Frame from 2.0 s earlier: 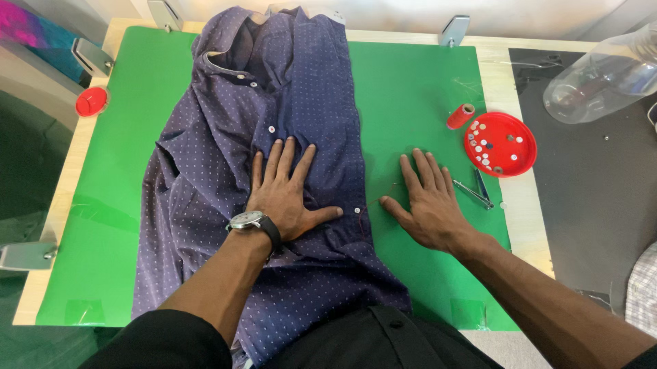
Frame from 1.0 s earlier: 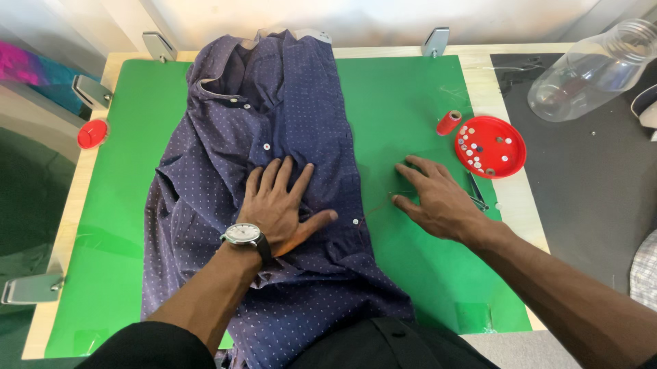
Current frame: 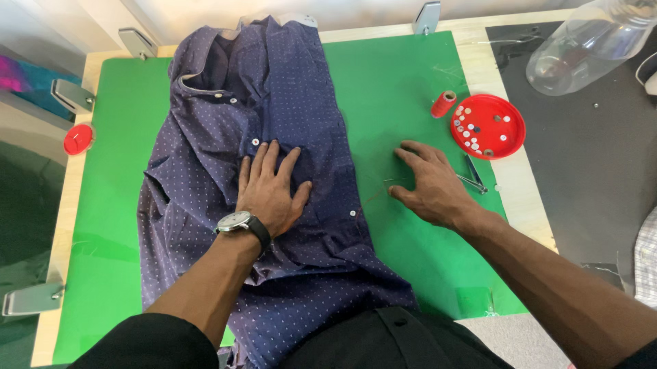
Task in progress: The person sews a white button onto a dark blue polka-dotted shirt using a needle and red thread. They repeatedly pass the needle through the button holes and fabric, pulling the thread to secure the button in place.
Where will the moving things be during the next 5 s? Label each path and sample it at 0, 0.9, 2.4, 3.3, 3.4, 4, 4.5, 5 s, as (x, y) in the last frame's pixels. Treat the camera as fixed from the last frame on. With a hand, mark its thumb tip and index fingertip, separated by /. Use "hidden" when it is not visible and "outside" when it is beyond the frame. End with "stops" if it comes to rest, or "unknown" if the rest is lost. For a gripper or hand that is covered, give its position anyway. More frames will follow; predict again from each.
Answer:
dark blue polka-dotted shirt: (261, 184) (261, 184) (248, 204) (256, 206) stops
left hand: (307, 185)/(293, 148) (306, 181)/(299, 154) (277, 123)/(271, 132) (277, 131)/(288, 99) (265, 131)/(275, 88) (244, 86)/(236, 85) (273, 113)/(269, 106) (238, 91)/(231, 78)
right hand: (393, 192)/(401, 151) (387, 190)/(389, 152) (297, 159)/(289, 154) (308, 160)/(298, 158) (311, 160)/(303, 160) (320, 178)/(314, 178) (326, 181)/(317, 184) (322, 187)/(317, 188)

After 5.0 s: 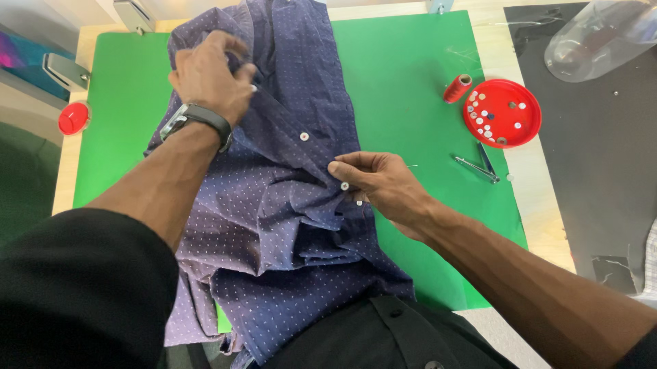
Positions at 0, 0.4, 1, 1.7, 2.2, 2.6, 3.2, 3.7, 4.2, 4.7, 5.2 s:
left hand: (252, 70)/(244, 56) (329, 139)/(321, 138) (287, 96)/(274, 93) (323, 134)/(322, 139) (306, 128)/(291, 123) (300, 137)/(295, 139) (280, 136)/(270, 144) (264, 117)/(254, 126) (252, 116)/(238, 107) (317, 177)/(321, 166) (300, 147)/(299, 146)
right hand: (334, 168)/(329, 171) (331, 152)/(322, 158) (336, 163)/(325, 175) (329, 162)/(324, 173) (309, 169)/(303, 177) (299, 161)/(290, 172) (293, 187)/(292, 189) (318, 188)/(315, 193) (320, 182)/(308, 187) (318, 175)/(301, 185) (338, 165)/(323, 172)

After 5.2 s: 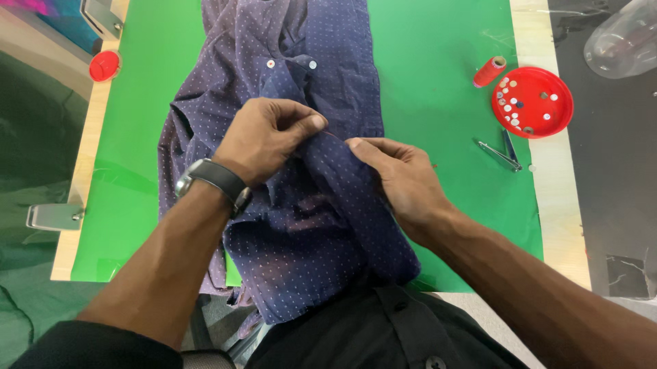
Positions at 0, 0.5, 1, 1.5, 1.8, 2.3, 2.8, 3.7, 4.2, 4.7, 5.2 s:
sewing needle with red thread: hidden hidden hidden hidden hidden hidden (388, 176) (440, 165) (421, 161) (367, 150) (369, 153)
left hand: (320, 123)/(319, 122) (330, 126)/(332, 124) (336, 137)/(335, 120) (344, 160)/(345, 147) (333, 171)/(319, 152) (331, 155)/(337, 134) (326, 140)/(321, 135) (315, 133)/(313, 128) (318, 123)/(320, 117) (341, 134)/(353, 138) (359, 151)/(349, 141)
right hand: (358, 144)/(341, 150) (352, 143)/(338, 141) (355, 152)/(349, 142) (351, 161)/(345, 159) (348, 165)/(344, 163) (360, 160)/(358, 164) (386, 151)/(381, 158) (448, 168)/(443, 167) (411, 130)/(401, 140) (381, 120)/(369, 119) (373, 126)/(360, 126)

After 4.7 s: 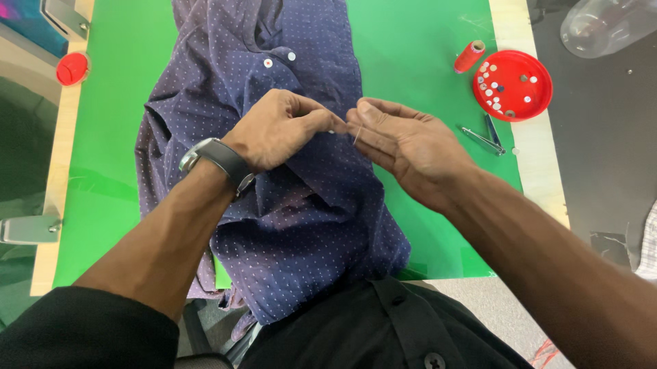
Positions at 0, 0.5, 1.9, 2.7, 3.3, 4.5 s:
sewing needle with red thread: (356, 136) (358, 139) (351, 119) (352, 118) (337, 149) (336, 147)
left hand: (329, 125)/(342, 128) (348, 141)/(338, 132) (324, 146)/(341, 141) (321, 130)/(322, 93) (324, 136)/(324, 89) (326, 131)/(319, 86)
right hand: (369, 108)/(358, 108) (361, 115)/(348, 116) (353, 123)/(345, 134) (361, 129)/(357, 132) (342, 152)/(336, 163) (344, 151)/(342, 162)

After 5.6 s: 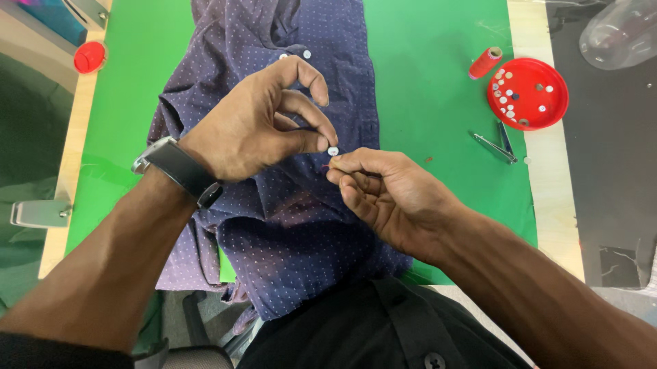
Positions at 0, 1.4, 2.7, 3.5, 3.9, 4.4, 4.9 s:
sewing needle with red thread: (334, 156) hidden hidden (339, 128) (350, 116) (341, 116) (338, 116)
left hand: (322, 140)/(321, 101) (319, 131)/(303, 79) (314, 120)/(298, 76) (325, 124)/(317, 83) (321, 114)/(312, 80) (331, 89)/(343, 99) (320, 110)/(331, 89)
right hand: (343, 155)/(340, 166) (341, 124)/(317, 145) (400, 105)/(396, 115) (359, 137)/(353, 152) (367, 119)/(355, 131) (351, 119)/(331, 117) (355, 124)/(339, 127)

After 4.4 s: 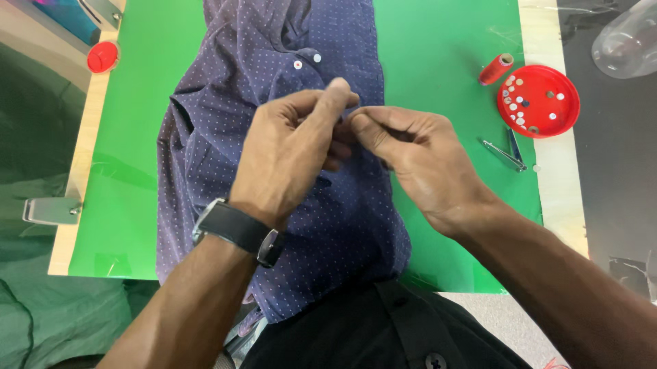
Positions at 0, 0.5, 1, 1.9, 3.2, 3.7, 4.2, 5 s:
dark blue polka-dotted shirt: (283, 162) (280, 161) (280, 162) (280, 165) (275, 167) (269, 167) stops
sewing needle with red thread: (348, 121) (344, 121) (348, 120) (347, 122) (348, 159) (338, 157) stops
left hand: (339, 94)/(350, 104) (327, 115)/(338, 93) (333, 115)/(343, 95) (333, 120)/(330, 94) (318, 173)/(317, 130) (321, 173)/(323, 129) (329, 162)/(330, 119) (327, 165)/(329, 117)
right hand: (358, 124)/(338, 121) (361, 129)/(345, 131) (364, 129)/(354, 127) (356, 139)/(349, 133) (375, 154)/(359, 146) (354, 172)/(345, 161) (357, 176)/(349, 164) (353, 165)/(345, 162)

